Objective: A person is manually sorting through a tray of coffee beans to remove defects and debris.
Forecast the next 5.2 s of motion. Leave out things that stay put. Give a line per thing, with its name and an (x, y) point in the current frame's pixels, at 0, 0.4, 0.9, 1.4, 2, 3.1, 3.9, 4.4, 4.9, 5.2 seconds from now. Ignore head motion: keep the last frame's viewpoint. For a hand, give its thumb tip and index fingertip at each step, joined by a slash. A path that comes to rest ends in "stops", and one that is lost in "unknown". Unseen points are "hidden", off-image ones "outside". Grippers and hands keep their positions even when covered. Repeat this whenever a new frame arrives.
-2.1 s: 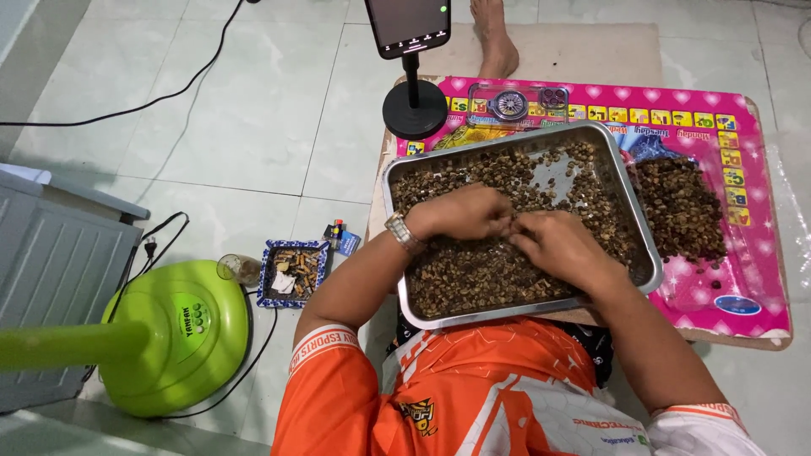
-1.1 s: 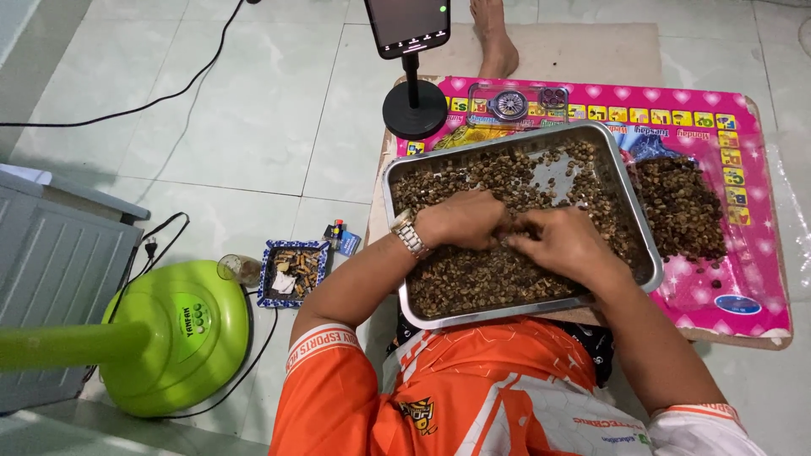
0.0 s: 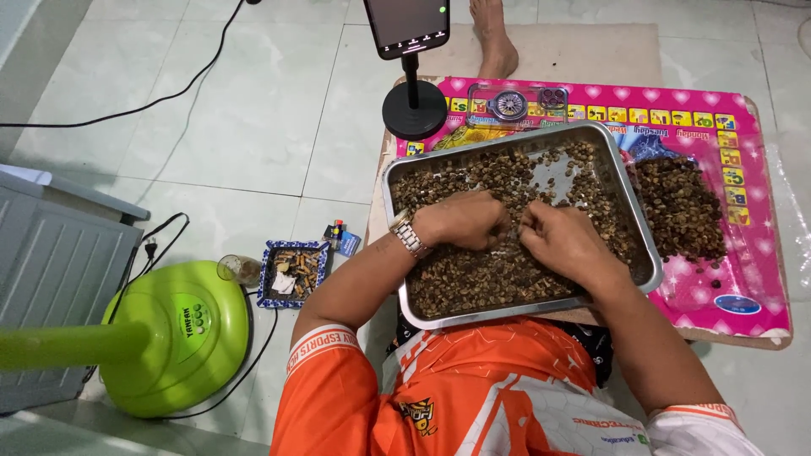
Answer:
left hand: (493, 244)/(494, 241) (502, 246)/(497, 248) (513, 221)/(507, 227) (492, 242)/(490, 242) (513, 230)/(486, 229) (496, 246)/(491, 241) (501, 249)/(490, 242) (490, 253)/(495, 240) (492, 256)/(488, 247) (492, 257)/(489, 255)
right hand: (527, 231)/(531, 231) (533, 218)/(532, 221) (543, 210)/(540, 219) (528, 250)/(524, 240) (524, 238)/(526, 234) (543, 234)/(534, 232) (521, 240)/(517, 231) (519, 251)/(517, 249) (522, 246)/(522, 241) (530, 229)/(532, 229)

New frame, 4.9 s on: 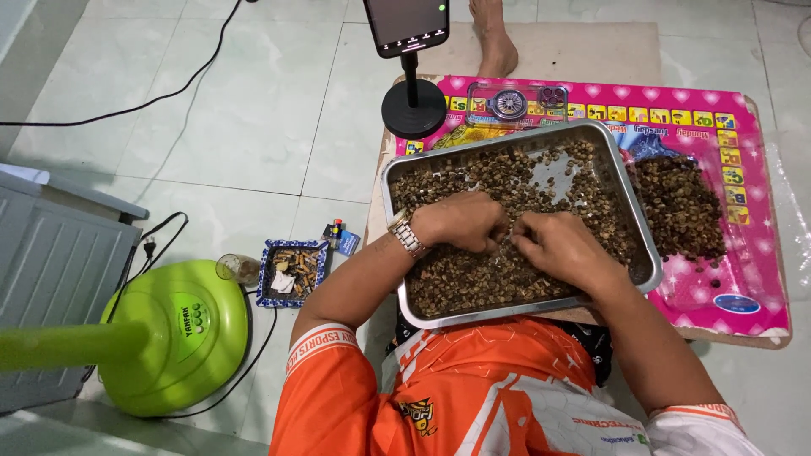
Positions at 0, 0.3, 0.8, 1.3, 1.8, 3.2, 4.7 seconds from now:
left hand: (492, 254)/(488, 246) (492, 255)/(489, 253) (503, 199)/(491, 203) (494, 255)/(497, 248) (492, 260)/(490, 253) (496, 230)/(485, 229) (529, 186)/(536, 194)
right hand: (522, 244)/(521, 239) (530, 227)/(531, 227) (564, 202)/(559, 206) (522, 238)/(521, 241) (518, 256)/(518, 242) (507, 255)/(506, 252) (539, 189)/(517, 209)

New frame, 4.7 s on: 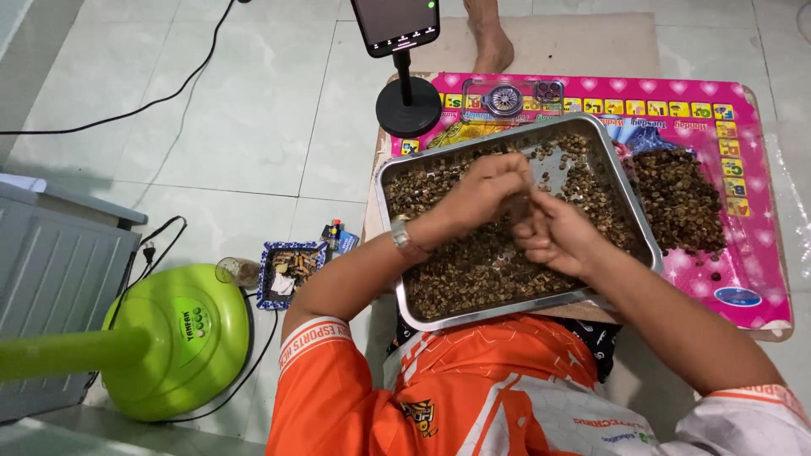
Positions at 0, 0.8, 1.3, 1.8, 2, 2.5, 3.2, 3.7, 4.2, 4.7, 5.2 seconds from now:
handful of dark coffee beans: (523, 210) (668, 161) hidden hidden hidden hidden hidden hidden hidden hidden hidden
left hand: (526, 182)/(534, 189) (525, 199)/(515, 200) (489, 212)/(492, 207) (504, 205)/(503, 184) (507, 220)/(504, 195) (502, 213)/(506, 213) (493, 226)/(497, 228) (495, 168)/(504, 169) (491, 206)/(493, 203) (494, 215)/(498, 213) (490, 239)/(491, 232)
right hand: (537, 184)/(516, 205) (676, 133)/(663, 158) (664, 163)/(662, 154) (537, 195)/(548, 171) (526, 204)/(535, 189) (525, 222)/(524, 216) (525, 206)/(522, 202) (529, 209)/(525, 201) (531, 207)/(527, 201) (526, 217)/(527, 214) (520, 234)/(521, 222)

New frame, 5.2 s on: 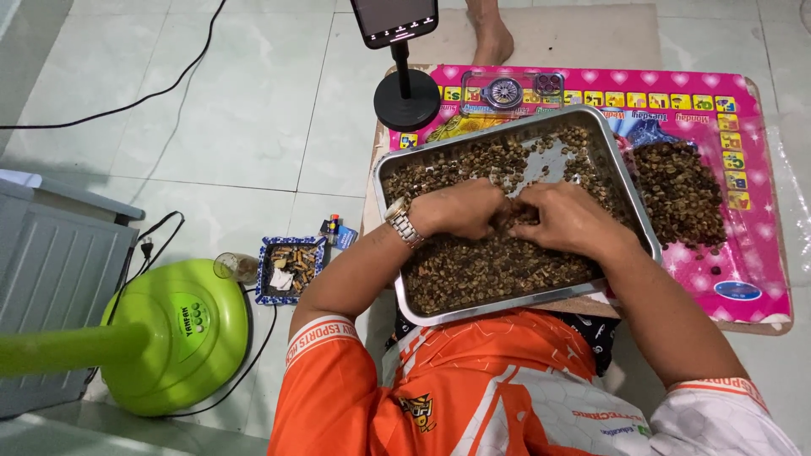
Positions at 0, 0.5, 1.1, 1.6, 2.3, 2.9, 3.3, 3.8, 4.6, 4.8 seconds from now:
left hand: (489, 234)/(490, 226) (500, 181)/(511, 180) (491, 243)/(492, 235) (498, 190)/(505, 193) (486, 236)/(483, 236) (496, 220)/(490, 222) (483, 240)/(483, 237) (500, 203)/(499, 206) (507, 199)/(497, 207) (507, 202)/(498, 208)
right hand: (519, 228)/(521, 216) (527, 202)/(528, 199) (518, 236)/(523, 226) (545, 196)/(536, 197) (520, 237)/(516, 236) (529, 222)/(518, 218) (519, 237)/(514, 232) (540, 209)/(528, 209) (528, 220)/(521, 221) (542, 203)/(531, 208)

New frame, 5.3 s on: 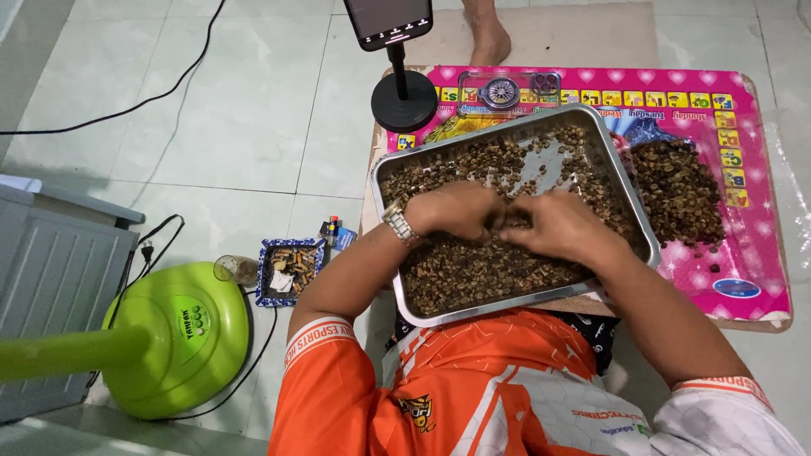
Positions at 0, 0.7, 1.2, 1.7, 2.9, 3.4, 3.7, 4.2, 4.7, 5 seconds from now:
left hand: (482, 239)/(488, 231) (494, 168)/(497, 178) (486, 237)/(486, 229) (502, 199)/(488, 206) (490, 231)/(485, 231) (495, 221)/(489, 214) (481, 229)/(486, 227) (492, 226)/(497, 224) (502, 202)/(498, 204) (486, 213)/(485, 206)
right hand: (514, 232)/(517, 218) (547, 196)/(536, 195) (517, 228)/(516, 215) (514, 236)/(512, 229) (515, 215)/(515, 210) (507, 247)/(510, 230) (516, 223)/(516, 225) (522, 214)/(519, 213) (519, 216)/(518, 210) (516, 229)/(515, 223)

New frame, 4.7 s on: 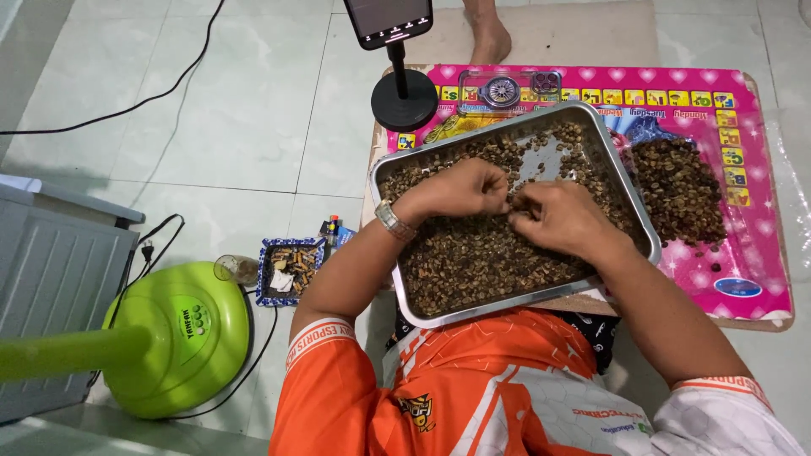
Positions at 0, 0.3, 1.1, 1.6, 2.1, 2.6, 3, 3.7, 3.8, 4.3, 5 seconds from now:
left hand: (504, 202)/(499, 205) (487, 213)/(487, 206) (490, 201)/(497, 200) (497, 204)/(502, 200) (482, 223)/(488, 214) (483, 218)/(490, 214) (487, 215)/(496, 211) (490, 205)/(499, 203) (490, 203)/(499, 202) (483, 217)/(487, 213) (495, 197)/(499, 192)
right hand: (520, 216)/(520, 210) (517, 229)/(516, 223) (520, 224)/(518, 216) (518, 229)/(523, 227) (516, 236)/(518, 231) (516, 221)/(523, 218) (521, 212)/(525, 212) (519, 214)/(522, 212) (517, 220)/(516, 215) (517, 222)/(518, 221) (514, 228)/(517, 230)

